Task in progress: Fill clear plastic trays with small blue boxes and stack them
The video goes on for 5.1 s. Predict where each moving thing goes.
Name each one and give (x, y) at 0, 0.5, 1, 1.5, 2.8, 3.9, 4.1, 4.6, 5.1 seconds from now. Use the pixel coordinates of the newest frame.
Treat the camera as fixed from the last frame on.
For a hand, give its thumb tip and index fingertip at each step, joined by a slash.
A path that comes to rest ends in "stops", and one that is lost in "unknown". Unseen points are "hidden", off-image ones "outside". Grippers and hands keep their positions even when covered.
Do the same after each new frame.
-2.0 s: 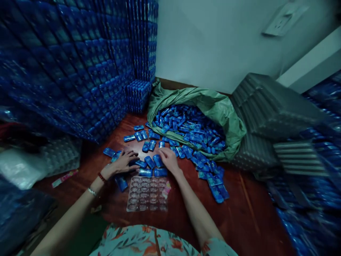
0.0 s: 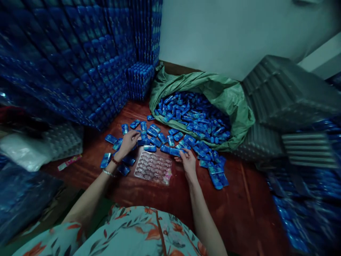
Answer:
small blue box: (150, 149) (150, 149) (151, 150) hidden (155, 156) stops
small blue box: (175, 152) (179, 161) (164, 157) hidden (163, 159) stops
small blue box: hidden hidden hidden (150, 147) (150, 163) (153, 161) stops
small blue box: (166, 149) (166, 149) (166, 149) (166, 149) (162, 168) (160, 163) stops
small blue box: hidden hidden hidden hidden hidden hidden (155, 140) (148, 144) (149, 163)
small blue box: hidden hidden hidden hidden hidden hidden hidden (174, 141) (162, 168)
left hand: (141, 135)/(143, 135) (146, 141)/(147, 138) (151, 153)/(153, 150) (153, 157)/(158, 160) (145, 166)/(153, 163) (153, 164)/(157, 161) (154, 144)/(153, 142) (148, 145)/(146, 144) (143, 168)/(148, 163)
right hand: (180, 151)/(182, 150) (183, 161)/(186, 160) (168, 160)/(163, 155) (164, 161)/(157, 156) (167, 173)/(162, 166) (164, 164)/(162, 156) (168, 140)/(167, 136) (174, 143)/(176, 139) (166, 173)/(162, 170)

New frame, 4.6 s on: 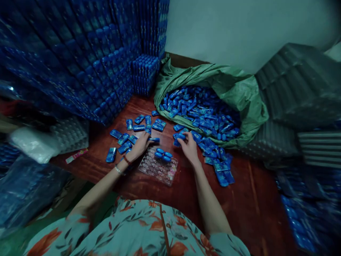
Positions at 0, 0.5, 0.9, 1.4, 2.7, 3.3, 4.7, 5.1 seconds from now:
small blue box: (154, 140) (154, 160) (156, 158) (159, 155) stops
small blue box: (180, 137) (167, 164) (169, 163) (166, 159) stops
small blue box: hidden hidden hidden (175, 138) (165, 171) (161, 165) (167, 162) (167, 162)
small blue box: hidden hidden hidden hidden (191, 156) (191, 156) (165, 170) (164, 164)
left hand: (152, 140)/(151, 139) (148, 163)/(153, 158) (157, 168)/(163, 166) (151, 131)/(146, 123) (154, 174)/(159, 172) (155, 165)/(159, 166) (148, 166)/(154, 163) (156, 170)/(162, 167)
right hand: (179, 139)/(181, 135) (171, 169)/(166, 165) (166, 168)/(162, 164) (175, 140)/(176, 134) (171, 174)/(164, 171) (165, 167)/(161, 162) (170, 174)/(165, 169) (165, 170)/(159, 166)

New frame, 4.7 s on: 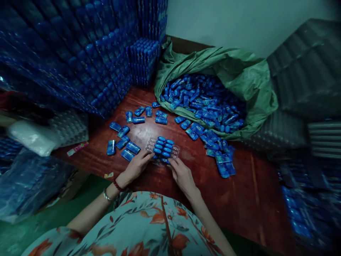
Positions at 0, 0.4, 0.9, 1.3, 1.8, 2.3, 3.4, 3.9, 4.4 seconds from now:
small blue box: (128, 155) (128, 155) (127, 155) (128, 162) (135, 167) (146, 173) hidden hidden (161, 159)
small blue box: (133, 148) (133, 148) (130, 148) (134, 156) (170, 173) (174, 178) (166, 166) (171, 160) (171, 160)
left hand: (148, 158)/(155, 155) (157, 161)/(163, 158) (127, 158)/(122, 148) (131, 166)/(129, 153) (132, 169)/(135, 161) (139, 178)/(146, 168) (157, 164)/(161, 165) (162, 166)/(165, 163) (127, 143)/(125, 142)
right hand: (171, 165)/(166, 160) (166, 161)/(160, 158) (138, 149)/(133, 144) (136, 161)/(134, 153) (173, 178)/(171, 173) (179, 179)/(182, 168) (167, 170)/(162, 165) (185, 157)/(181, 152) (191, 134)/(192, 129)

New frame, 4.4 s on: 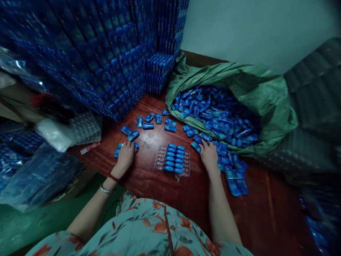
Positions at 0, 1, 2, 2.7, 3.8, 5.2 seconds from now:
small blue box: (134, 147) (158, 137) (164, 145) stops
small blue box: (196, 147) (193, 157) (193, 157) (192, 151) (189, 154) (188, 153)
small blue box: (133, 136) (133, 136) (133, 136) (133, 136) (139, 136) (161, 150)
left hand: (136, 148)/(134, 146) (160, 139)/(158, 136) (161, 147)/(162, 144) (158, 141)/(161, 142) (139, 138)/(137, 136) (157, 153)/(164, 149)
right hand: (200, 144)/(201, 140) (202, 153)/(205, 148) (200, 152)/(202, 147) (195, 152)/(190, 146) (194, 161)/(197, 160) (189, 160)/(182, 155)

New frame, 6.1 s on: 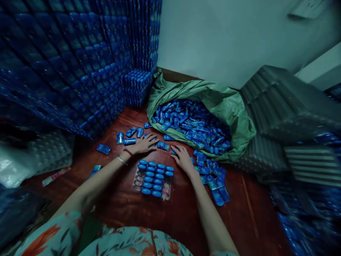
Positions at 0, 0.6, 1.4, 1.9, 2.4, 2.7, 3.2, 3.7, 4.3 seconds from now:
small blue box: (129, 142) (126, 157) (137, 173) (136, 174) stops
small blue box: (174, 151) (180, 159) (169, 180) (167, 180) stops
small blue box: hidden (135, 149) (135, 149) (135, 149) (134, 148) (128, 157) (132, 184) stops
small blue box: hidden hidden (190, 172) (190, 172) (189, 169) (183, 184) (165, 187) (163, 188) (161, 188)
left hand: (156, 148)/(159, 140) (128, 158)/(120, 153) (131, 176)/(139, 168) (137, 182)/(145, 177) (137, 148)/(132, 143) (128, 159)/(125, 158) (128, 187)/(131, 182) (132, 188)/(141, 182) (101, 178)/(98, 172)
right hand: (172, 155)/(171, 146) (179, 161)/(180, 157) (174, 184)/(167, 178) (169, 185)/(163, 184) (188, 170)/(191, 164) (182, 184)/(184, 182) (174, 191)/(166, 185) (165, 191)/(158, 190) (158, 145)/(158, 142)

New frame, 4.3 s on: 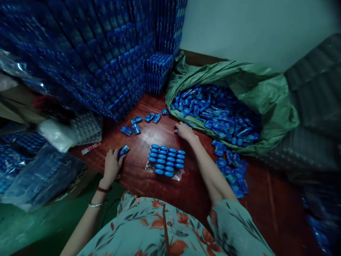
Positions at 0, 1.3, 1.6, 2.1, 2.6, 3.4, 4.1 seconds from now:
small blue box: (124, 151) hidden (150, 163) stops
small blue box: (177, 131) hidden (177, 174) stops
small blue box: (136, 129) (136, 129) (136, 129) (140, 127) (135, 152) (136, 175) hidden
small blue box: (157, 118) (157, 118) (157, 118) (156, 119) (196, 148) (179, 179) (174, 176)
left hand: (125, 154)/(122, 149) (150, 170)/(157, 168) (142, 158)/(150, 153) (143, 131)/(141, 124) (137, 156)/(133, 146) (131, 175)/(137, 166) (144, 168)/(151, 169)
right hand: (176, 131)/(176, 128) (183, 176)/(175, 172) (181, 173)/(177, 167) (161, 119)/(156, 115) (197, 150)/(197, 146) (184, 185)/(174, 180) (182, 182)/(172, 174)

